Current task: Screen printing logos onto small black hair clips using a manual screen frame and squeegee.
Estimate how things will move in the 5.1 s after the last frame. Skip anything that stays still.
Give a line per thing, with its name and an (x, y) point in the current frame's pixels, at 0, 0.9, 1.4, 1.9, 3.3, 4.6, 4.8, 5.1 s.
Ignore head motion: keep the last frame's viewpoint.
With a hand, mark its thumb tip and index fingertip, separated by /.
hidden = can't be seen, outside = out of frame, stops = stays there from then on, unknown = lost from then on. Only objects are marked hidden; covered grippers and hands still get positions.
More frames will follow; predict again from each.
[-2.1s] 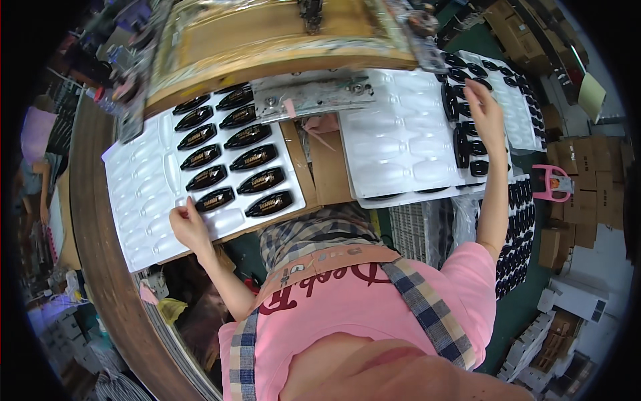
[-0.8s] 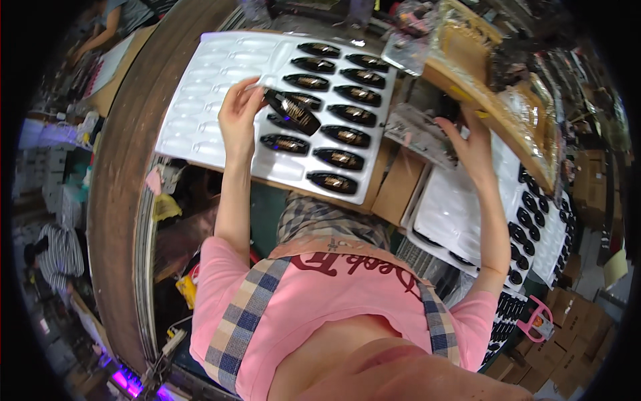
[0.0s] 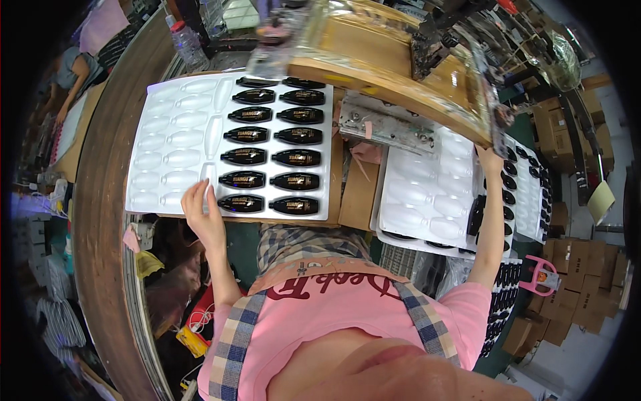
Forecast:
black oval plastic piece: hidden hidden (211, 83) (224, 90) (218, 94) (224, 92) stops
black oval plastic piece: hidden hidden hidden hidden hidden hidden (208, 104) (194, 132)
black oval plastic piece: (475, 216) hidden hidden (477, 218) (463, 168) (388, 111) stops
left hand: (212, 187)/(210, 179) (311, 40)/(316, 32) (191, 89)/(191, 90) (219, 107)/(214, 100) (209, 108)/(198, 96) (244, 53)/(247, 50) (182, 103)/(184, 105) (176, 144)/(178, 151)
right hand: (482, 145)/(492, 135) (391, 124)/(400, 108) (461, 160)/(467, 143) (474, 224)/(487, 214) (453, 188)/(457, 168) (381, 122)/(387, 108) (390, 127)/(394, 110) (427, 154)/(430, 142)

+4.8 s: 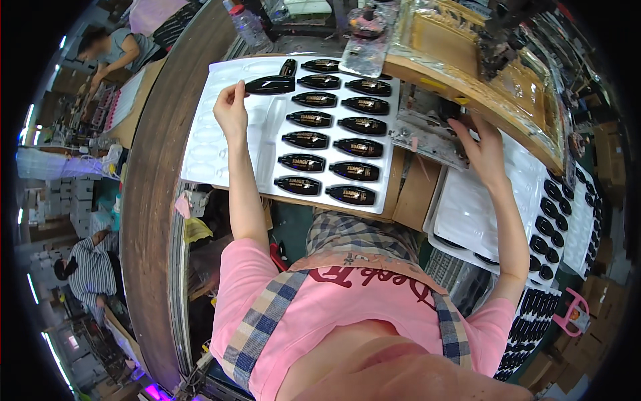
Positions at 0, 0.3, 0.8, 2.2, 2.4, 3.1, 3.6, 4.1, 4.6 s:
black oval plastic piece: (270, 85) (256, 111) (270, 109) (275, 115) stops
black oval plastic piece: (452, 109) (449, 107) hidden hidden hidden hidden (255, 152) (267, 161) (262, 162)
black oval plastic piece: (532, 262) (532, 262) (532, 262) (532, 265) (533, 267) (462, 113) hidden hidden hidden
black oval plastic piece: (540, 246) (540, 246) (540, 246) (540, 246) (540, 246) (540, 246) (539, 245) (539, 244) (535, 185)
left hand: (243, 82)/(245, 84) (237, 121)/(238, 128) (265, 127)/(260, 127) (352, 93)/(354, 81) (399, 78)/(400, 64) (366, 40)/(373, 31) (238, 172)/(234, 165) (264, 188)/(259, 184) (395, 79)/(394, 74)
right hand: (454, 127)/(459, 109) (488, 160)/(492, 148) (429, 297)/(432, 296) (529, 261)/(545, 264) (529, 263)/(538, 259) (457, 127)/(467, 108) (512, 166)/(527, 146) (531, 237)/(547, 238) (529, 196)/(542, 181)

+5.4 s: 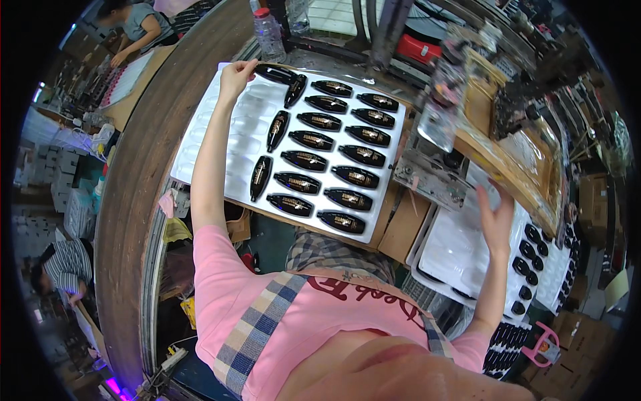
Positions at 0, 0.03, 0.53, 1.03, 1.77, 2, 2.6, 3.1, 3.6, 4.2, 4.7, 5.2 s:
black oval plastic piece: (521, 266) (521, 266) (525, 253) (521, 269) (502, 194) (472, 166) (459, 155) (459, 160) (460, 164) (458, 161) hidden hidden
left hand: (259, 59)/(258, 66) (256, 61)/(254, 69) (262, 59)/(253, 75) (258, 58)/(247, 63) (432, 99)/(431, 93) (427, 73)/(428, 72) (243, 77)/(245, 86) (252, 80)/(251, 84) (252, 83)/(250, 87) (252, 82)/(249, 88) (237, 85)/(238, 89) (285, 76)/(286, 73)
right hand: (481, 192)/(493, 177) (489, 197)/(501, 183) (521, 254)/(532, 255) (523, 264)/(529, 263) (495, 199)/(503, 192) (464, 172)/(475, 156) (454, 165)/(466, 151) (458, 167)/(471, 153) (456, 167)/(466, 155) (450, 168)/(470, 153) (498, 224)/(516, 214) (522, 246)/(537, 252)

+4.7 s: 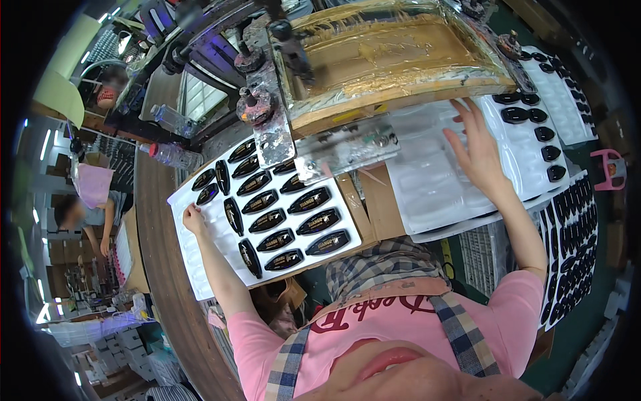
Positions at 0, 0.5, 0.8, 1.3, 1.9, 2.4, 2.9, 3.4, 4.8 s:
black oval plastic piece: hidden hidden hidden hidden (198, 196) (214, 210) (208, 214) stops
black oval plastic piece: (515, 115) (515, 115) (519, 113) (443, 101) (346, 117) hidden hidden hidden (217, 224)
black oval plastic piece: (507, 97) (507, 97) (507, 97) hidden hidden (493, 77) (516, 94) (408, 93) hidden
left hand: (190, 206)/(195, 207) (199, 184)/(199, 180) (263, 141)/(259, 131) (292, 91)/(288, 80) (176, 200)/(174, 191) (196, 218)/(193, 212) (231, 160)/(226, 149) (278, 86)/(273, 73) (198, 224)/(196, 236)
right hand: (448, 129)/(457, 101) (506, 114)/(525, 105) (521, 109)/(520, 102) (443, 117)/(442, 93) (360, 133)/(354, 104) (487, 82)/(500, 76) (515, 87)/(514, 83) (398, 108)/(396, 85) (499, 72)/(502, 66)

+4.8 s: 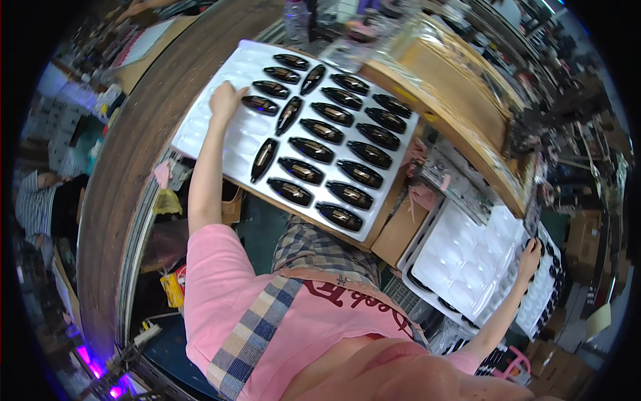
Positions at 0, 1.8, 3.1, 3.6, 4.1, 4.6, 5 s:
black oval plastic piece: (533, 246) hidden (228, 139) (239, 143) stops
black oval plastic piece: hidden hidden hidden hidden hidden (248, 130) (231, 159)
black oval plastic piece: hidden hidden hidden (500, 322) (503, 211) hidden hidden
left hand: (247, 87)/(232, 92) (232, 102)/(230, 99) (208, 121)/(208, 119) (227, 117)/(225, 113) (452, 112)/(452, 105) (227, 109)/(228, 105) (210, 145)/(208, 145)
right hand: (532, 240)/(536, 239) (530, 229)/(538, 227) (508, 238)/(527, 230) (500, 319)/(507, 320) (494, 220)/(505, 208) (492, 211)/(504, 198) (509, 302)/(519, 307)

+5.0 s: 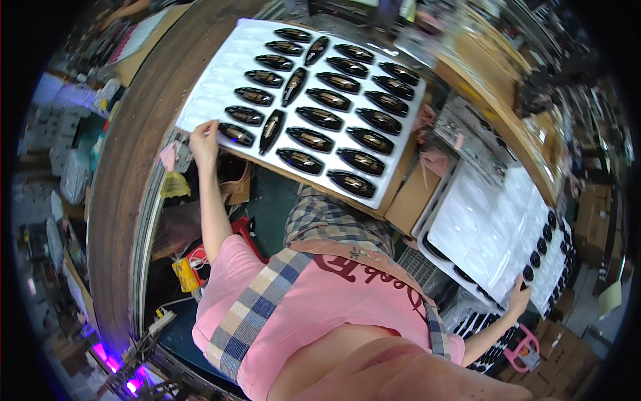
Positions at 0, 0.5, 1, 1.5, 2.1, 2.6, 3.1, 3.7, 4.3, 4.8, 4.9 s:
black oval plastic piece: hidden hidden (312, 36) (253, 32) (257, 28) stops
black oval plastic piece: (523, 285) (526, 203) hidden hidden hidden (347, 31) (241, 42) (247, 42) stops
black oval plastic piece: (529, 273) (529, 273) (529, 273) (530, 273) (524, 205) (473, 129) hidden hidden (418, 56) (233, 51) (232, 55)
black oval plastic piece: (535, 260) (535, 260) (535, 260) (535, 260) (535, 260) (535, 260) (540, 244) (540, 245) (474, 128) hidden hidden
left hand: (214, 122)/(212, 123) (444, 84)/(446, 79) (295, 16)/(296, 18) (236, 24)/(232, 31) (442, 77)/(445, 74) (336, 10)/(339, 11) (225, 31)/(223, 40) (345, 29)/(348, 24) (403, 25)/(407, 24) (215, 45)/(217, 41) (216, 49)/(217, 46)
right hand: (522, 277)/(532, 284) (519, 213)/(532, 201) (493, 166)/(503, 153) (527, 264)/(536, 269) (518, 209)/(531, 201) (464, 146)/(474, 132) (533, 240)/(544, 243) (534, 242)/(543, 239) (462, 140)/(474, 129) (541, 229)/(552, 232) (540, 239)/(546, 244)

